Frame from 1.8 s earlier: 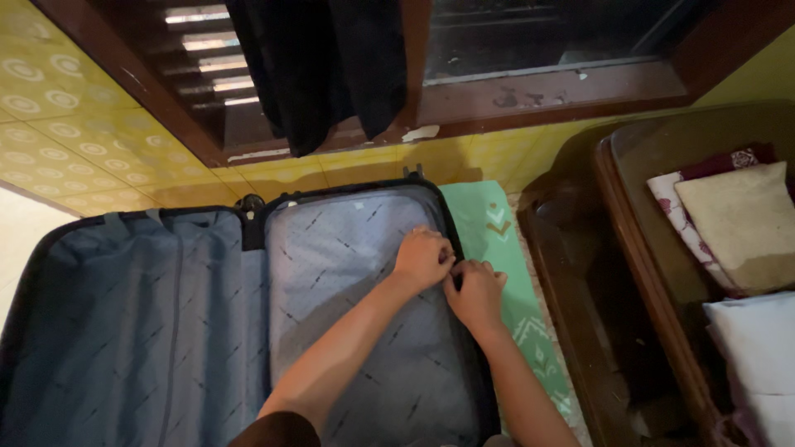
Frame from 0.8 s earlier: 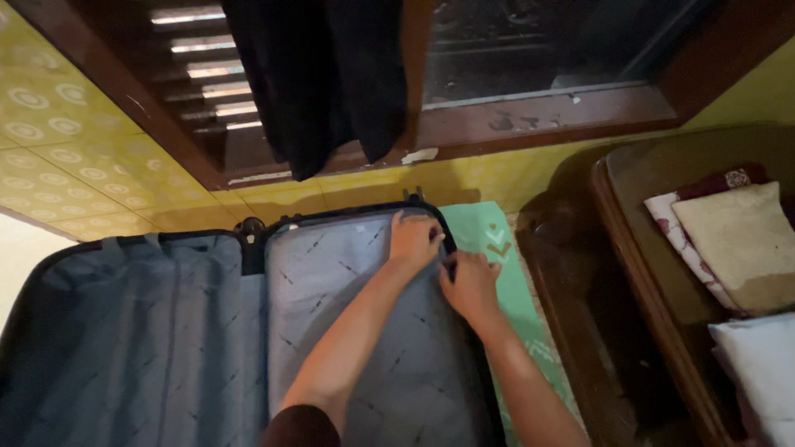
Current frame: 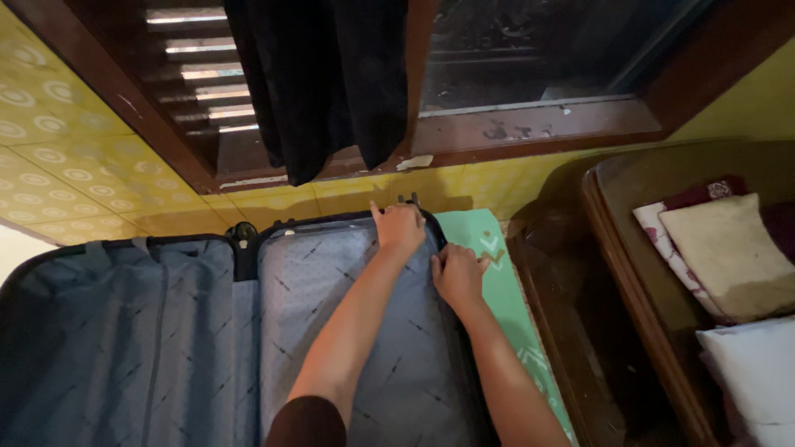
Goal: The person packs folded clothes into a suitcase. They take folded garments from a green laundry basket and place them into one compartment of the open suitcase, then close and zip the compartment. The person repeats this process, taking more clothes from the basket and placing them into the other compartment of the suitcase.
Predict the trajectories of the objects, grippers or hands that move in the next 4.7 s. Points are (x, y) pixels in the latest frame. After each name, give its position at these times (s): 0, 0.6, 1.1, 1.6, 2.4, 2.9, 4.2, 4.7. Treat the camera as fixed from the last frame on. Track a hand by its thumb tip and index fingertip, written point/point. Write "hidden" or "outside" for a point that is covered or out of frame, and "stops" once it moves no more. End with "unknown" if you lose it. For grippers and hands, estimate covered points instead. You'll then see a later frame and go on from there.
suitcase divider zipper pull: (419, 220) (412, 217) (410, 216) (402, 214) (391, 218) (373, 222) (309, 238) (325, 243)
left hand: (421, 221)/(416, 223) (420, 216)/(413, 219) (418, 219)/(412, 221) (407, 217)/(403, 217) (399, 219)/(392, 211) (374, 223)/(369, 220) (323, 246)/(318, 239) (336, 247)/(338, 244)
right hand: (435, 259)/(444, 261) (427, 237)/(433, 227) (428, 230)/(428, 227) (436, 230)/(436, 229) (411, 227)/(412, 222) (414, 229)/(413, 227) (414, 231)/(411, 226) (352, 244)/(348, 233)

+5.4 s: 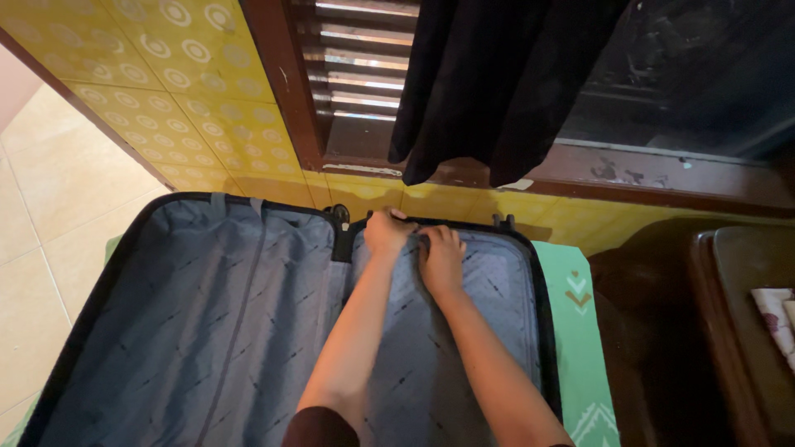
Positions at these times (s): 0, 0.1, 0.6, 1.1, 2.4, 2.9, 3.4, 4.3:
suitcase divider zipper pull: (402, 222) (401, 223) (393, 225) (367, 221) hidden hidden hidden hidden
left hand: (415, 228)/(402, 221) (413, 228)/(404, 220) (401, 228)/(387, 216) (372, 223)/(356, 211) (390, 406)/(371, 361) outside outside unknown
right hand: (422, 246)/(423, 235) (422, 245)/(425, 233) (421, 248)/(424, 233) (420, 246)/(423, 235) (399, 391)/(412, 342) outside outside unknown

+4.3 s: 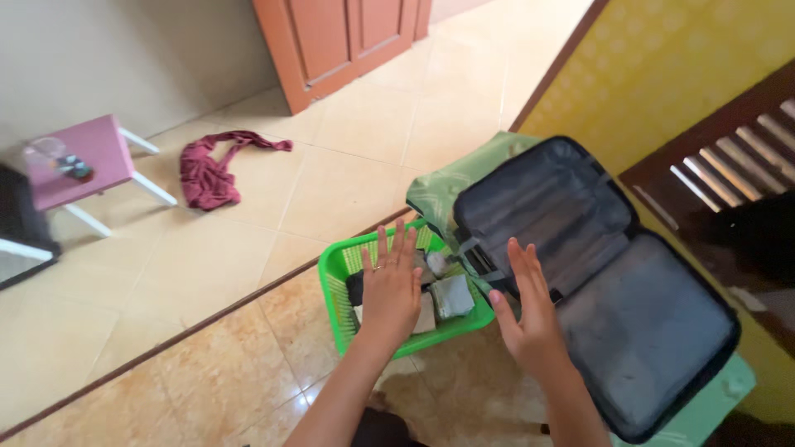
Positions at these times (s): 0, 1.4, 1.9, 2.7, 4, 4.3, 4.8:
folded clothes stack with cream patterned top: (361, 314) (361, 314) (373, 329) (373, 332) (398, 246) (422, 270) (477, 318)
left hand: (418, 269)/(409, 227) (365, 302)/(359, 305) (368, 319)/(375, 321) (371, 323)/(380, 321) (302, 278)/(322, 272) (318, 283)/(365, 274) (457, 360)/(462, 320)
right hand: (494, 291)/(511, 242) (366, 282)/(365, 266) (365, 309)/(355, 296) (370, 321)/(362, 310) (406, 241)/(389, 237) (444, 273)/(423, 259) (527, 354)/(511, 320)

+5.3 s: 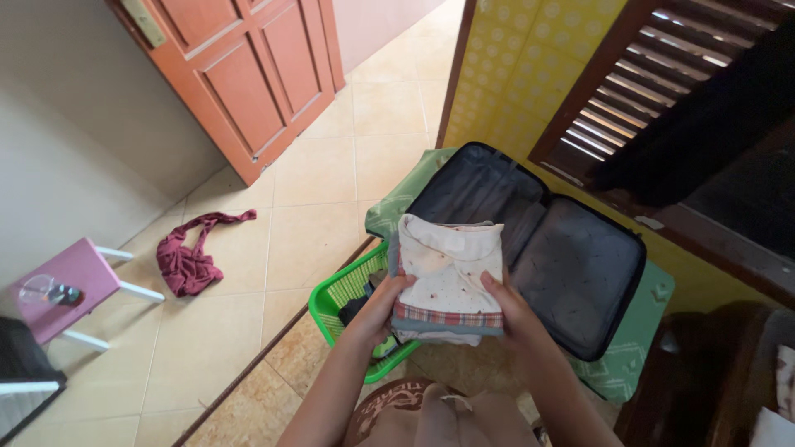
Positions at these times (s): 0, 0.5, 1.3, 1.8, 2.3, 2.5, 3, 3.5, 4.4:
folded clothes stack with cream patterned top: (448, 279) (468, 281) (524, 246) (540, 226) (513, 218) (504, 211) (499, 203) (496, 174) (479, 171)
left hand: (409, 279)/(419, 267) (437, 283)/(430, 256) (502, 247)/(489, 232) (521, 231)/(499, 214) (493, 211)/(480, 200) (485, 203)/(475, 193) (486, 187)/(473, 174) (485, 154)/(473, 151) (466, 160)/(465, 159)
right hand: (488, 278)/(473, 269) (529, 283)/(529, 252) (576, 242)/(568, 220) (591, 218)/(581, 199) (552, 217)/(550, 205) (541, 208)/(540, 195) (532, 198)/(519, 200) (520, 171)/(516, 172) (489, 166)/(497, 160)

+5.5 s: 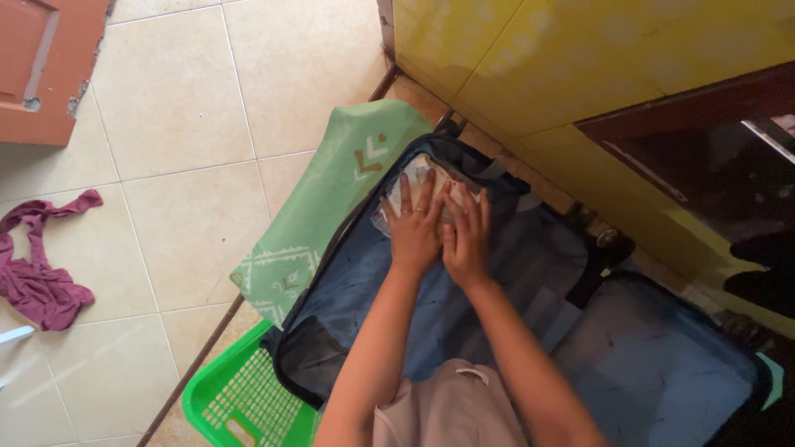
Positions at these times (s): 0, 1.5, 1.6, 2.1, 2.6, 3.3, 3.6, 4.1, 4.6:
left hand: (449, 222)/(447, 180) outside outside outside outside outside outside outside outside
right hand: (447, 223)/(454, 193) outside outside outside outside outside outside outside outside

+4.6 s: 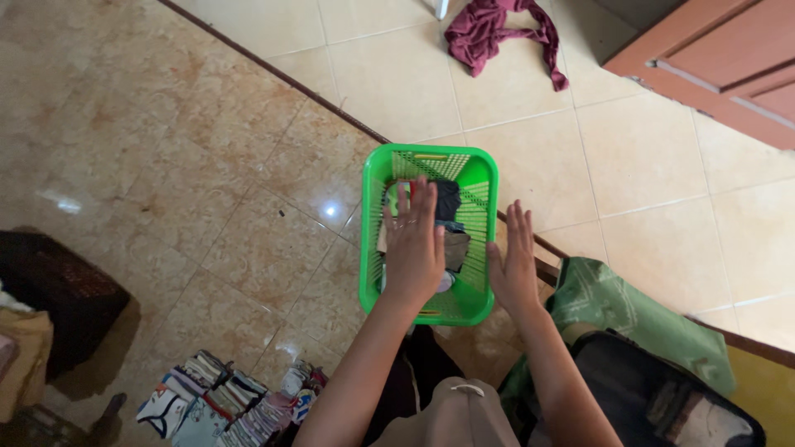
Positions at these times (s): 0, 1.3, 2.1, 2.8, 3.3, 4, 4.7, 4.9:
folded clothes stack with striped top: (530, 344) (530, 344) (417, 290) (449, 299) (512, 402) outside outside outside
left hand: (441, 230)/(429, 186) (415, 278)/(411, 258) (410, 285)/(415, 274) (434, 307)/(450, 276) (507, 397)/(526, 358) outside outside outside
right hand: (490, 242)/(511, 206) (432, 280)/(444, 268) (415, 304)/(423, 284) (448, 312)/(478, 282) (551, 424)/(528, 378) outside/(538, 430) outside outside

